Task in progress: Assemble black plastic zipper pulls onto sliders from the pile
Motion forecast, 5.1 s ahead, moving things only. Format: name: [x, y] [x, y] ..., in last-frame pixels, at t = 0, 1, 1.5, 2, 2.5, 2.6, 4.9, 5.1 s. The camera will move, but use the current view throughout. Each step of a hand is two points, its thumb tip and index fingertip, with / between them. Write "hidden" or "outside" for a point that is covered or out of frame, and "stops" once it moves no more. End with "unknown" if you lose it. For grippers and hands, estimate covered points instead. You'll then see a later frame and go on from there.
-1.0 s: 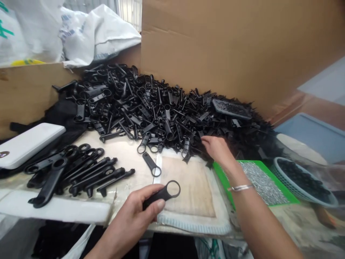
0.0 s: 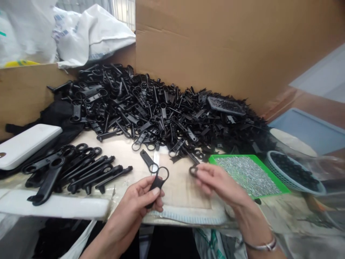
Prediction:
black plastic pull with ring end: [156, 186] [160, 190] [160, 191] [162, 201] [107, 174] [70, 157] hidden hidden
small round black plastic insert: [194, 170] [169, 178] [162, 178] [164, 197] [104, 173] [66, 155] hidden hidden
left hand: [162, 187]/[164, 180] [169, 202]/[169, 172] [168, 203]/[171, 171] [160, 204]/[171, 202] [98, 185]/[107, 164] [62, 163]/[68, 149] unknown
right hand: [194, 170]/[196, 179] [173, 182]/[169, 172] [171, 184]/[163, 177] [165, 203]/[159, 200] [151, 176]/[149, 169] [157, 172]/[154, 168] unknown

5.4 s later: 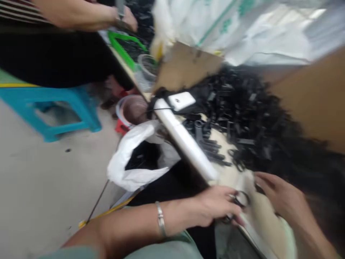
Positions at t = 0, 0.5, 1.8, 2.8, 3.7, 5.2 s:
black plastic pull with ring end: [236, 204] [246, 192] [254, 197] [254, 198] [265, 205] hidden
small round black plastic insert: hidden hidden hidden [266, 189] [272, 203] hidden
small round black plastic insert: hidden hidden [256, 164] [249, 179] [249, 179] [289, 204]
left hand: [251, 222]/[254, 211] [256, 195]/[258, 184] [264, 196]/[269, 193] [268, 199]/[270, 195] [279, 215]/[286, 206] [280, 162]/[275, 161]
right hand: [256, 179]/[255, 181] [274, 178]/[266, 175] [254, 167]/[252, 160] [265, 190]/[261, 184] [279, 211]/[271, 198] [299, 210]/[297, 200]

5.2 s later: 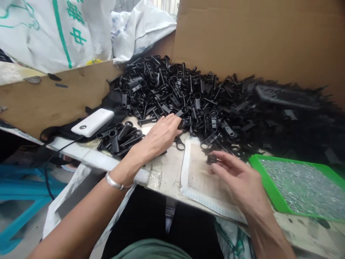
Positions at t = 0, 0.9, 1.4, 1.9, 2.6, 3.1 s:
black plastic pull with ring end: [182, 124] [196, 179] [199, 177] [197, 179] [172, 157] [129, 129]
small round black plastic insert: [211, 159] [199, 166] [201, 166] [198, 177] [174, 155] [131, 127]
left hand: [180, 131]/[182, 130] [205, 184]/[213, 167] [207, 181]/[212, 164] [205, 184]/[207, 171] [178, 161]/[176, 145] [134, 131]/[131, 121]
right hand: [212, 163]/[212, 153] [203, 171]/[201, 164] [207, 173]/[205, 159] [208, 179]/[199, 170] [220, 156]/[214, 148] [229, 151]/[227, 144]

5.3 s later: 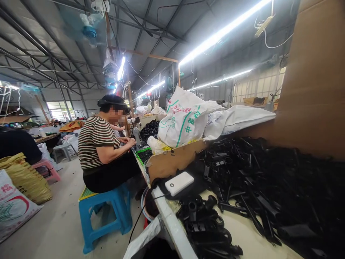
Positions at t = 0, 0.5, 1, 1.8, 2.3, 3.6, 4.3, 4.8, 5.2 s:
black plastic pull with ring end: hidden hidden outside outside outside hidden hidden outside [234, 233]

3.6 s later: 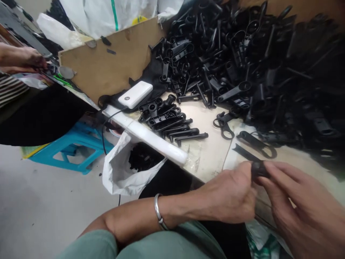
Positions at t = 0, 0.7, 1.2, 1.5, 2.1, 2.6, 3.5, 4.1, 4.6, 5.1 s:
black plastic pull with ring end: [256, 171] [257, 182] [244, 156] [187, 110] [188, 130] stops
small round black plastic insert: [260, 168] [266, 180] [248, 153] [223, 138] [194, 120] stops
black plastic pull with ring end: [257, 144] [257, 144] [257, 144] [257, 144] [281, 139] [272, 158] [269, 165] [267, 170] [257, 174] [175, 101]
small round black plastic insert: hidden hidden hidden [318, 145] [335, 164] [328, 176] [315, 167] [289, 168] [272, 174] hidden
left hand: [256, 197]/[260, 174] [266, 191]/[282, 174] [246, 158]/[251, 137] [194, 116]/[199, 108] [272, 143]/[268, 149] [292, 162]/[298, 146] [306, 177]/[310, 156] [291, 188]/[309, 172] [281, 180]/[278, 167] [190, 109]/[194, 102]

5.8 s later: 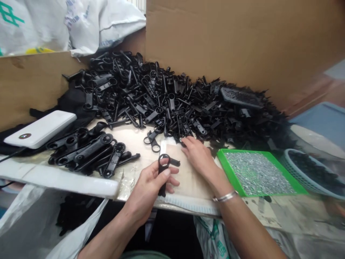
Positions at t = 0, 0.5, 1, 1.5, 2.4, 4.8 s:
black plastic pull with ring end: [163, 173] [166, 178] [165, 178] [168, 178] [157, 167] hidden
small round black plastic insert: [183, 144] [187, 165] [183, 168] [170, 166] [159, 164] hidden
left hand: [172, 166]/[172, 161] [174, 176]/[175, 166] [174, 181]/[175, 162] [176, 185]/[179, 160] [154, 174]/[159, 156] unknown
right hand: [185, 147]/[181, 142] [191, 161]/[184, 163] [183, 170]/[180, 161] [174, 171]/[169, 164] [191, 160]/[188, 164] unknown

